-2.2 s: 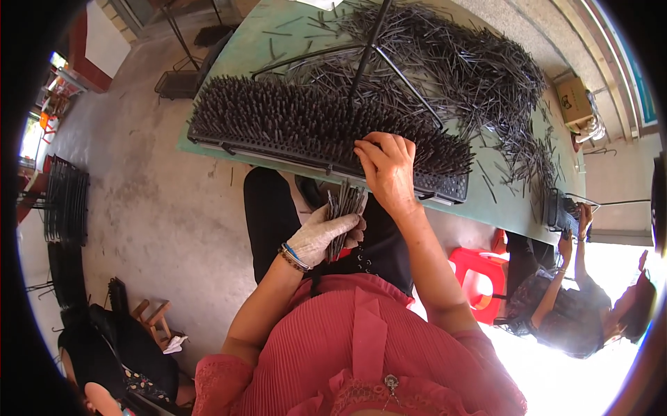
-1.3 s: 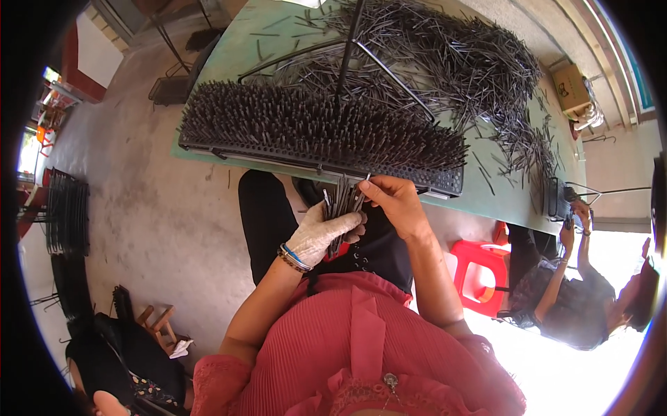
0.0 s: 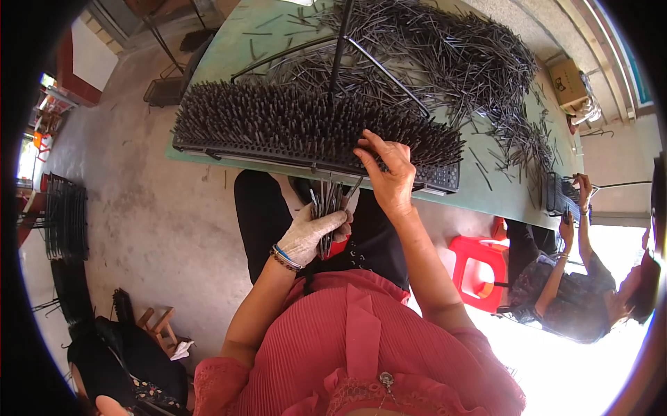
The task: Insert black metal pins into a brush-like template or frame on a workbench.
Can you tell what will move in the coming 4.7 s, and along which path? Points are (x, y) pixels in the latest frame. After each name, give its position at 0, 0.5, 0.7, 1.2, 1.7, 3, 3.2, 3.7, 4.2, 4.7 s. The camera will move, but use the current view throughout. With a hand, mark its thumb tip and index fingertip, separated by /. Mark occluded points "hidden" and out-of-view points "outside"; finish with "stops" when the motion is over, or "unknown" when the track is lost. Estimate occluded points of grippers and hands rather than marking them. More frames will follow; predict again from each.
bundle of black metal pins: (328, 208) (330, 209) (331, 210) (334, 211) (351, 204) (361, 207) (361, 205) (354, 202) (351, 204) (347, 206)
left hand: (342, 213)/(346, 207) (344, 213)/(347, 207) (344, 214)/(348, 209) (346, 215)/(352, 208) (362, 206)/(368, 203) (370, 218)/(374, 212) (369, 215)/(371, 214) (363, 210)/(361, 209) unknown
right hand: (361, 152)/(365, 136) (358, 156)/(352, 142) (359, 154)/(356, 141) (367, 163)/(370, 149) (393, 151)/(405, 131) (385, 177)/(376, 178) (392, 170)/(384, 169) (393, 167)/(390, 163) (407, 152)/(410, 146) (395, 161)/(395, 152)

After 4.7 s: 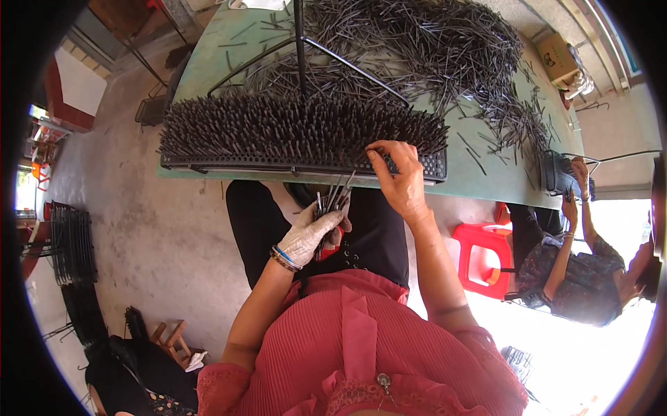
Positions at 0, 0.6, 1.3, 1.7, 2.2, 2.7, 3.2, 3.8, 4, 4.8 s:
bundle of black metal pins: (332, 207) (334, 207) (337, 207) (334, 207) (333, 212) (341, 199) (341, 206) (359, 208) (356, 206) (350, 206)
left hand: (339, 211)/(341, 212) (342, 214)/(345, 209) (344, 213)/(348, 207) (342, 214)/(344, 212) (341, 220)/(344, 222) (347, 202)/(353, 203) (350, 207)/(355, 207) (374, 217)/(376, 210) (369, 216)/(372, 210) (362, 215)/(365, 210)
right hand: (374, 156)/(374, 147) (374, 157)/(376, 146) (368, 155)/(370, 149) (370, 155)/(375, 152) (370, 150)/(376, 146) (381, 147)/(380, 140) (383, 161)/(384, 148) (416, 147)/(417, 143) (403, 145)/(406, 139) (389, 159)/(391, 151)

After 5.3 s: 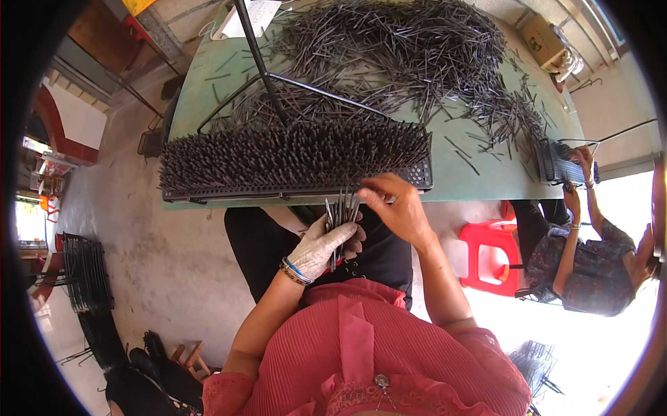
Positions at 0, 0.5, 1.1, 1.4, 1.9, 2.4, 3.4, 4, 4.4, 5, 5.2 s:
left hand: (351, 226)/(357, 220) (363, 227)/(367, 224) (359, 226)/(365, 221) (366, 228)/(370, 221) (364, 229)/(368, 226) (363, 230)/(368, 227) (361, 227)/(368, 224) (349, 222)/(353, 219) unknown
right hand: (364, 192)/(364, 185) (398, 170)/(400, 158) (378, 176)/(382, 164) (365, 195)/(369, 190) (393, 157)/(395, 150) (387, 160)/(389, 152) (365, 205)/(362, 205) (387, 162)/(386, 158) (377, 164)/(384, 156) (364, 175)/(367, 166) (364, 175)/(369, 161)

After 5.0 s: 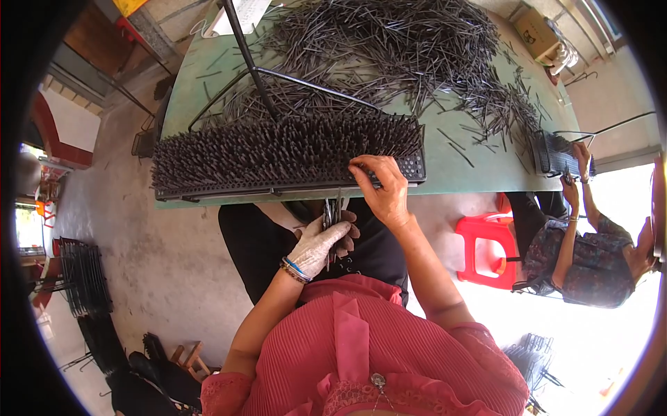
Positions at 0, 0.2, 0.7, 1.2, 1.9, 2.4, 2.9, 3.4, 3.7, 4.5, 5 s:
bundle of black metal pins: (332, 220) (334, 220) (335, 219) (339, 219) (343, 214) (353, 209) (349, 214) stops
left hand: (346, 224)/(353, 219) (346, 223)/(353, 220) (348, 224)/(355, 219) (349, 219)/(358, 216) (354, 221)/(362, 215) (368, 216)/(373, 213) (365, 222)/(370, 218) stops
right hand: (355, 169)/(358, 159) (355, 168)/(360, 154) (356, 169)/(359, 159) (363, 166)/(366, 149) (356, 187)/(362, 174) (399, 167)/(396, 166) (402, 148)/(405, 146) (399, 151)/(400, 143) (394, 155)/(395, 147) (385, 160)/(385, 150) (389, 157)/(391, 149)

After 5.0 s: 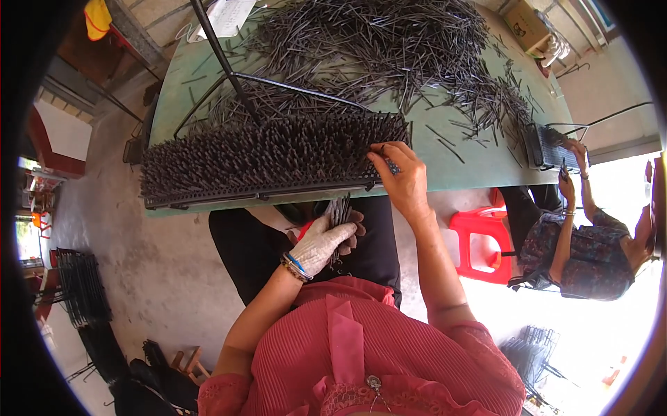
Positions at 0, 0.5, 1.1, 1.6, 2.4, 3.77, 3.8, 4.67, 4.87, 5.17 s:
right hand: (374, 156)/(376, 148) (373, 157)/(376, 144) (368, 158)/(373, 137) (369, 167)/(368, 152) (397, 147)/(399, 138) (390, 155)/(395, 146) (391, 156)/(395, 148) (386, 161)/(388, 149) (391, 158)/(393, 146) (387, 162)/(389, 149)

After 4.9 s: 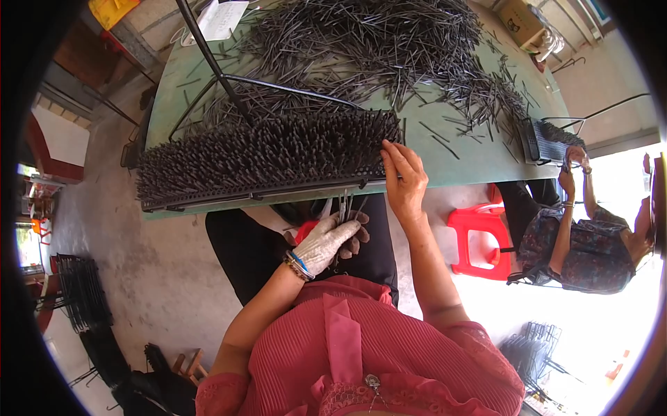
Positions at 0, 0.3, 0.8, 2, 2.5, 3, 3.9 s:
bundle of black metal pins: (344, 213) (345, 213) (345, 208) (364, 203) (358, 198) (360, 205) (360, 206)
left hand: (356, 223)/(365, 223) (356, 221)/(366, 219) (357, 218)/(368, 225) (373, 208)/(380, 210) (370, 199)/(377, 201) (368, 211)/(375, 216) (370, 213)/(377, 218)
right hand: (383, 155)/(385, 143) (379, 159)/(381, 147) (356, 198)/(356, 191) (385, 189)/(382, 187) (403, 172)/(399, 169) (394, 146)/(394, 138) (389, 148)/(390, 139)

